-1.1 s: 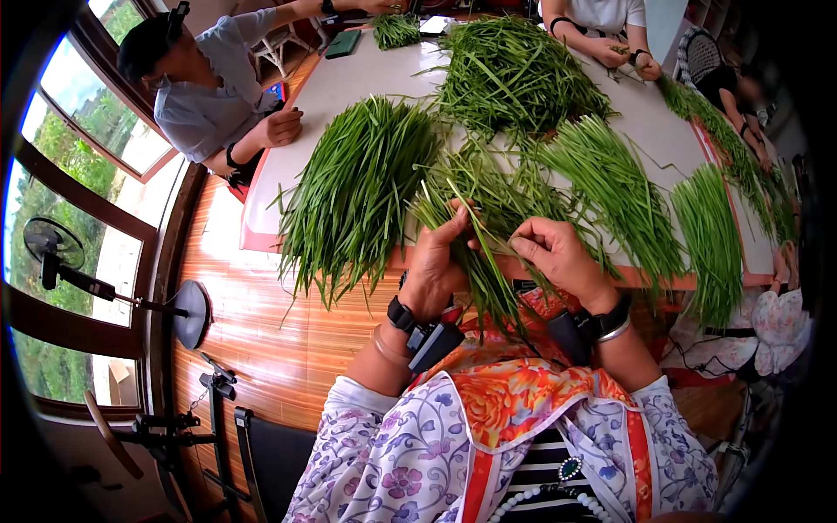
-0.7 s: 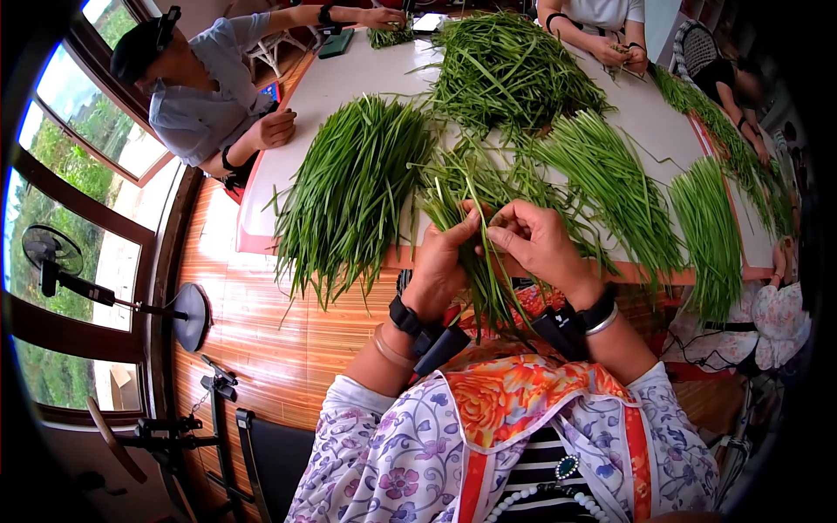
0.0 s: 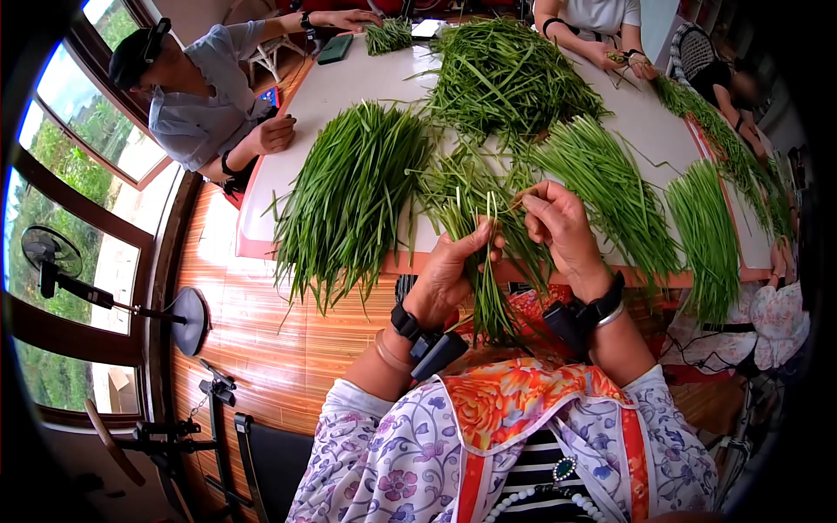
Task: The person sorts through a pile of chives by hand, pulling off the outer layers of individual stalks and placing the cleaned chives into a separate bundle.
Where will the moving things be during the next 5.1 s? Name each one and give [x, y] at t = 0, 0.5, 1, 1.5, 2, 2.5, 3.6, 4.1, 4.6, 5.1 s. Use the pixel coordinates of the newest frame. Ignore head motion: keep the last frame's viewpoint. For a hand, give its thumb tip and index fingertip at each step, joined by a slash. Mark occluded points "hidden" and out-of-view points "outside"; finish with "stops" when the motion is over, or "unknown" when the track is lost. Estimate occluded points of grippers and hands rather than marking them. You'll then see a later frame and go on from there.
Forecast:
bundle of chives: [479, 261] [468, 266] [461, 261] [454, 264] [435, 251] [497, 264] [497, 270] [493, 258] [500, 263] [466, 251]
single chive stalk: hidden hidden hidden hidden hidden hidden hidden [604, 196] [530, 235] [517, 218]
left hand: [484, 223]/[493, 222] [488, 236]/[490, 235] [477, 229]/[480, 226] [447, 212]/[455, 204] [388, 186]/[403, 185] [515, 236]/[520, 249] [501, 210]/[502, 238] [485, 197]/[492, 208] [493, 200]/[506, 203] [413, 174]/[430, 175]
right hand: [527, 197]/[524, 205] [575, 140]/[569, 139] [492, 211]/[499, 210] [526, 168]/[541, 184] [528, 200]/[532, 200] [499, 209]/[477, 180] [541, 190]/[539, 183] [585, 172]/[588, 172] [521, 225]/[524, 221] [581, 219]/[581, 222]

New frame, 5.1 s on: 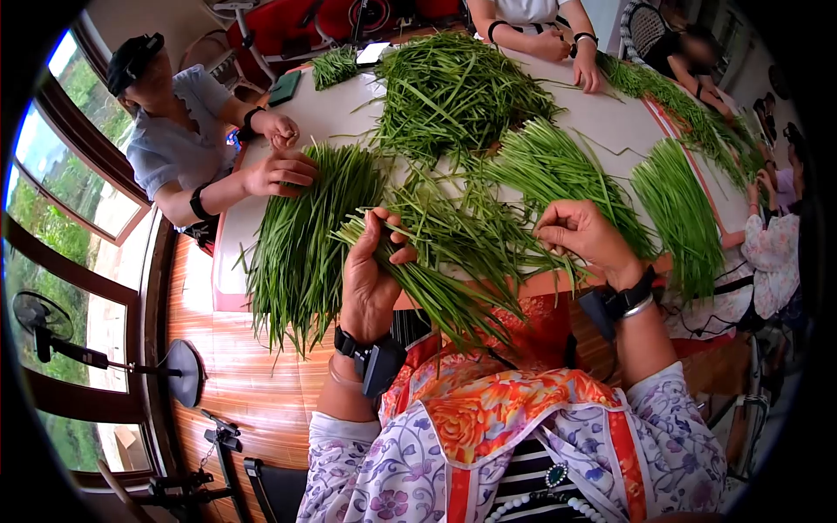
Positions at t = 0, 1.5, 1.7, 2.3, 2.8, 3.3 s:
bundle of chives: [425, 284] [447, 297] [450, 296] [452, 296] [429, 288] [405, 288]
few chive stalks: hidden hidden hidden [578, 202] [472, 232] [455, 251]
left hand: [362, 216]/[379, 214] [430, 230]/[441, 239] [437, 230]/[448, 237] [444, 233]/[458, 225] [389, 229]/[406, 218] [354, 235]/[369, 229]
right hand: [538, 231]/[539, 234] [549, 168]/[554, 163] [546, 182]/[549, 177] [558, 160]/[548, 166] [515, 247]/[510, 229] [560, 243]/[557, 231]

